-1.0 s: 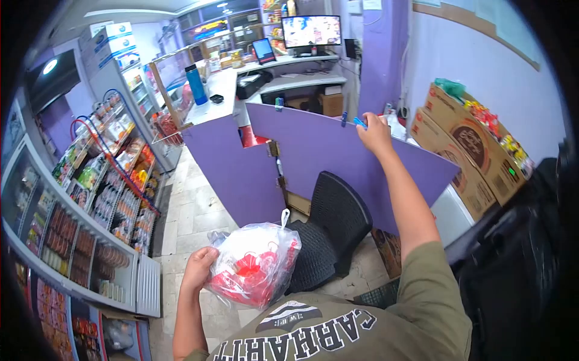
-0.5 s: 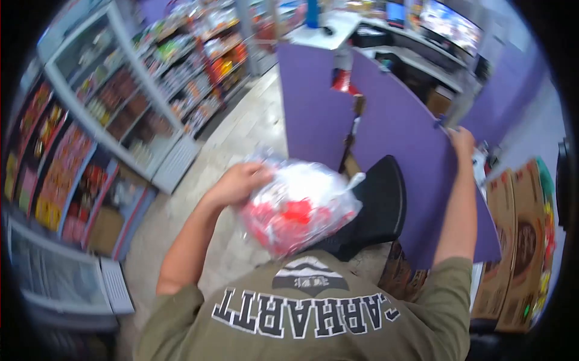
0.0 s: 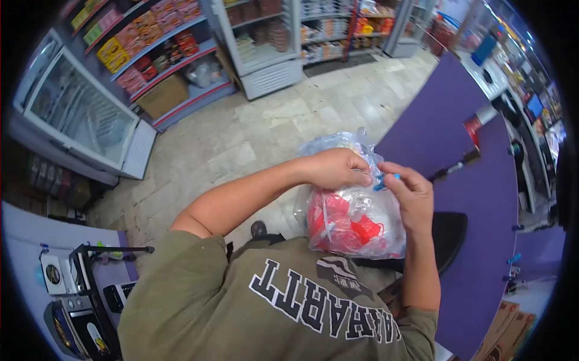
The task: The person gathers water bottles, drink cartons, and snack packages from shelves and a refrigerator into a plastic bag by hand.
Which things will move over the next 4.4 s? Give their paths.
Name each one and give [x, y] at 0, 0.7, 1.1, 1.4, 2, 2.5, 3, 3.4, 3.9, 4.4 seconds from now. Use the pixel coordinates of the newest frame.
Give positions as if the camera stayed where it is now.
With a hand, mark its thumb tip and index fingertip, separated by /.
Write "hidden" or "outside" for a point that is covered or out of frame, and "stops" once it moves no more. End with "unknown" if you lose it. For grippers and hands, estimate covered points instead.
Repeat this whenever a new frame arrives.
bunch of clear plastic bags with red and white contents: [353, 206] [224, 204] [180, 266] [180, 283] [161, 194] [169, 182] [150, 215] [137, 266] [130, 250] [134, 208]
small blue clip: [387, 181] [216, 176] [164, 287] [169, 305] [159, 229] [172, 210] [154, 246] [140, 291] [125, 270] [128, 237]
left hand: [366, 184]/[360, 185] [221, 190]/[219, 189] [170, 286]/[170, 284] [174, 298]/[171, 298] [170, 222]/[167, 222] [181, 198]/[179, 200] [153, 235]/[154, 233] [138, 282]/[141, 278] [123, 258]/[130, 254] [129, 230]/[136, 224]
right hand: [387, 178]/[384, 168] [269, 194]/[258, 141] [245, 173]/[238, 157] [209, 176]/[198, 172] [181, 154]/[179, 164] [184, 151]/[184, 154] [165, 185]/[167, 182] [153, 236]/[153, 211] [163, 250]/[170, 233] [138, 243]/[151, 245]

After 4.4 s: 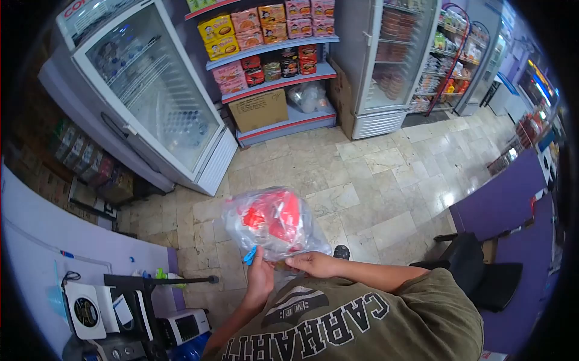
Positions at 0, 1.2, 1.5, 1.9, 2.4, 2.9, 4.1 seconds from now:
bunch of clear plastic bags with red and white contents: [274, 223] [210, 258] [195, 222] [177, 174] [219, 247] [216, 246] [204, 267]
small blue clip: [250, 255] [207, 275] [190, 236] [172, 203] [224, 259] [225, 267] [214, 283]
left hand: [256, 248]/[265, 241] [202, 264]/[205, 261] [189, 226]/[192, 224] [173, 193]/[177, 192] [217, 251]/[219, 251] [219, 256]/[218, 257] [209, 272]/[211, 273]
right hand: [287, 266]/[288, 269] [283, 192]/[280, 194] [253, 163]/[253, 165] [227, 152]/[229, 155] [236, 150]/[234, 156] [237, 166]/[234, 171] [219, 216]/[216, 213]

